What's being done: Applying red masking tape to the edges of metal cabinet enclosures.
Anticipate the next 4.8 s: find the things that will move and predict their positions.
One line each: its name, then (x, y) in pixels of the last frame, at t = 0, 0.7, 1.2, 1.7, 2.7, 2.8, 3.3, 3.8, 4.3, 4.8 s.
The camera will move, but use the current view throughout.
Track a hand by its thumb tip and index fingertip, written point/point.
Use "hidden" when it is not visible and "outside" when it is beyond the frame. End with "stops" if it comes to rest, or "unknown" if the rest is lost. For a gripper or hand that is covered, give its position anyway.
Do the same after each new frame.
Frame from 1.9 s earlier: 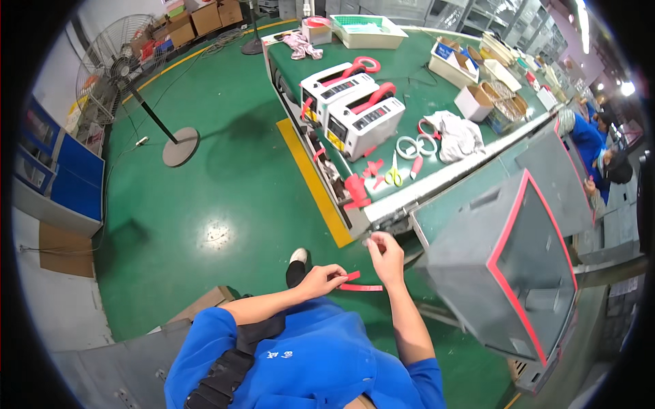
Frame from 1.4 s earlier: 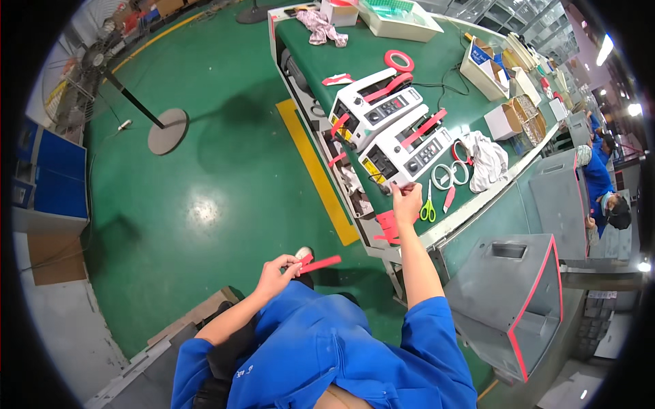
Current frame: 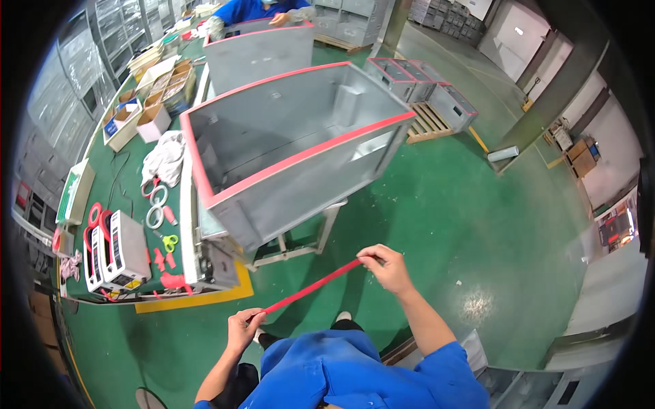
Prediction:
red tape strip: (312, 287) (394, 116) (368, 74) (375, 81) (370, 91) (370, 92) (369, 91) (370, 91) (373, 89) (379, 91)
left hand: (263, 314)/(264, 312) (332, 160)/(331, 157) (346, 124)/(341, 123) (405, 126)/(408, 131) (413, 135)/(417, 139) (414, 136)/(418, 140) (414, 135)/(419, 139) (414, 134)/(417, 137) (414, 130)/(417, 134) (411, 123)/(415, 128)
right hand: (363, 259)/(361, 256) (431, 98)/(432, 96) (375, 55)/(374, 54) (346, 60)/(345, 60) (341, 69)/(338, 71) (342, 69)/(339, 70) (342, 69)/(339, 70) (340, 69)/(336, 70) (339, 68)/(333, 72) (335, 68)/(331, 70)

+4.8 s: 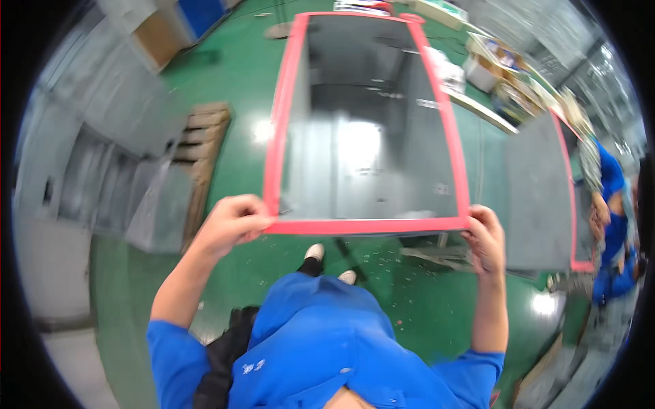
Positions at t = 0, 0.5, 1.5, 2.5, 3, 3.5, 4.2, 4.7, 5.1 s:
red tape strip: (366, 226) (358, 226) (359, 226) (381, 226) (369, 225) stops
left hand: (269, 221)/(261, 223) (277, 214)/(271, 216) (280, 220)/(272, 220) (272, 237)/(287, 231) (254, 225)/(277, 228) (349, 224)/(371, 230) (351, 220)/(371, 224) (267, 231)/(294, 229) (262, 222)/(282, 233)
right hand: (471, 218)/(470, 211) (477, 218)/(477, 210) (478, 219)/(478, 211) (478, 227)/(473, 222) (478, 233)/(472, 228) (406, 263)/(418, 252) (385, 247)/(402, 220) (382, 242)/(398, 217) (439, 245)/(460, 222)

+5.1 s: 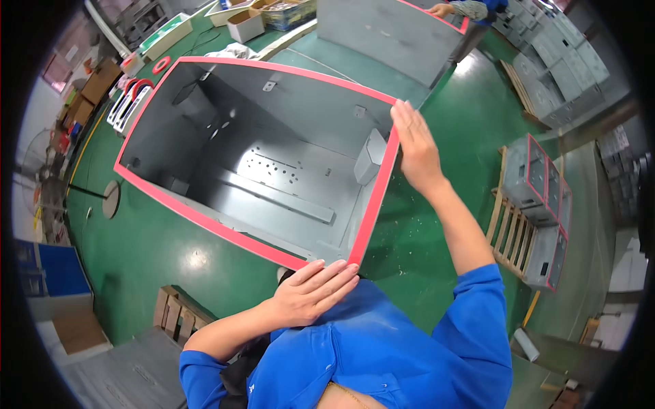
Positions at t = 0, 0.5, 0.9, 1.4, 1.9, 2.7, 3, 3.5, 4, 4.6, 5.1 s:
red tape strip: (378, 191) (378, 191) (384, 211) (340, 153) (317, 102) hidden hidden hidden hidden hidden hidden
grey metal cabinet with red-taped rim: (264, 161) (264, 161) (258, 146) (249, 149) (258, 127) (335, 53) hidden hidden hidden hidden hidden
left hand: (332, 293)/(352, 276) (217, 270)/(217, 253) (123, 179)/(114, 162) (118, 178)/(131, 161) (135, 147)/(150, 134) (221, 134)/(222, 121) (177, 201)/(178, 195) (152, 290)/(152, 289) (174, 327)/(179, 330) (258, 361)/(266, 360) (286, 401)/(295, 405)
right hand: (407, 135)/(397, 109) (325, 309)/(351, 276) (374, 143)/(413, 121) (365, 193)/(402, 163) (350, 231)/(388, 223) (400, 72)/(412, 63) (204, 156)/(211, 145) (127, 234)/(125, 234) (143, 290)/(146, 289) (198, 356)/(201, 353) (211, 365)/(215, 357)

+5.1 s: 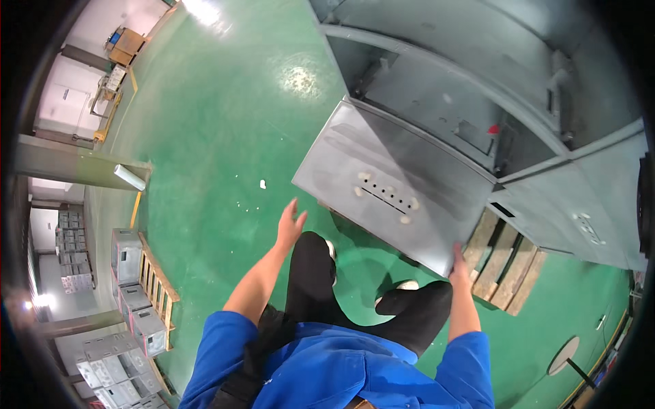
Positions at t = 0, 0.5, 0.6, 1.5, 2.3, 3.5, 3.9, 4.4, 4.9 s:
grey metal cabinet with filler spots: (393, 187) (392, 185) (392, 186) (395, 220) outside outside outside outside outside
left hand: (306, 214)/(295, 200) (302, 150)/(310, 161) (302, 152)/(313, 159) (298, 169)/(309, 170) (418, 217)/(430, 235) unknown
right hand: (456, 245)/(450, 246) (469, 255)/(462, 246) (461, 258)/(459, 248) (491, 280)/(483, 268) outside outside outside outside outside

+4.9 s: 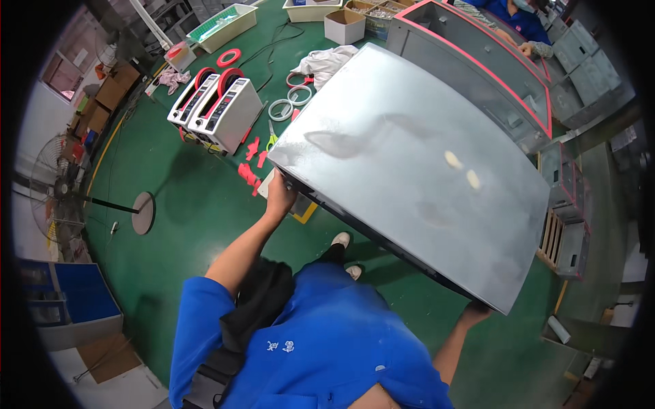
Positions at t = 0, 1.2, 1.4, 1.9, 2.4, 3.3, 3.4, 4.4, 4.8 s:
grey metal cabinet with filler spots: (414, 172) (432, 145) (429, 145) (431, 150) (448, 134) (428, 155) stops
left hand: (298, 181)/(286, 160) (353, 56)/(348, 54) (359, 53)/(351, 52) (382, 48)/(370, 40) (390, 129)/(378, 120) (249, 203)/(258, 195) (248, 209)/(255, 202) (201, 275)/(203, 277) (190, 148)/(190, 144)
right hand: (483, 295)/(492, 291) (551, 187)/(555, 184) (547, 178)/(550, 176) (550, 171)/(559, 167) (474, 196)/(488, 194) (181, 311)/(160, 298) (161, 321)/(142, 307) (53, 280)/(53, 278) (149, 165)/(148, 161)

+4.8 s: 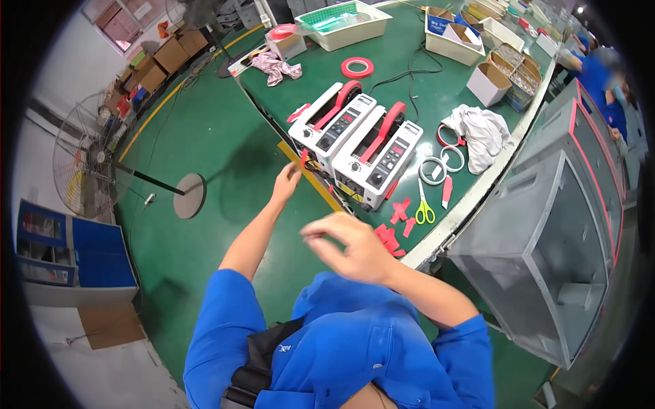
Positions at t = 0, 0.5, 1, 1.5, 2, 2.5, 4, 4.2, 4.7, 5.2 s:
long red tape strip: (304, 158) (301, 172) (361, 260) (508, 323) (598, 351) (595, 359) (585, 360) stops
left hand: (300, 174)/(297, 166) (299, 174)/(296, 174) (352, 262)/(349, 260) (389, 261)/(394, 257) (503, 220)/(498, 219) (510, 215)/(506, 216) (500, 211)/(496, 210) (493, 204)/(491, 204) stops
right hand: (317, 251)/(311, 240) (380, 265)/(377, 262) (363, 264)/(367, 255) (546, 353)/(549, 351) (583, 363)/(581, 364) (573, 361)/(572, 362) stops

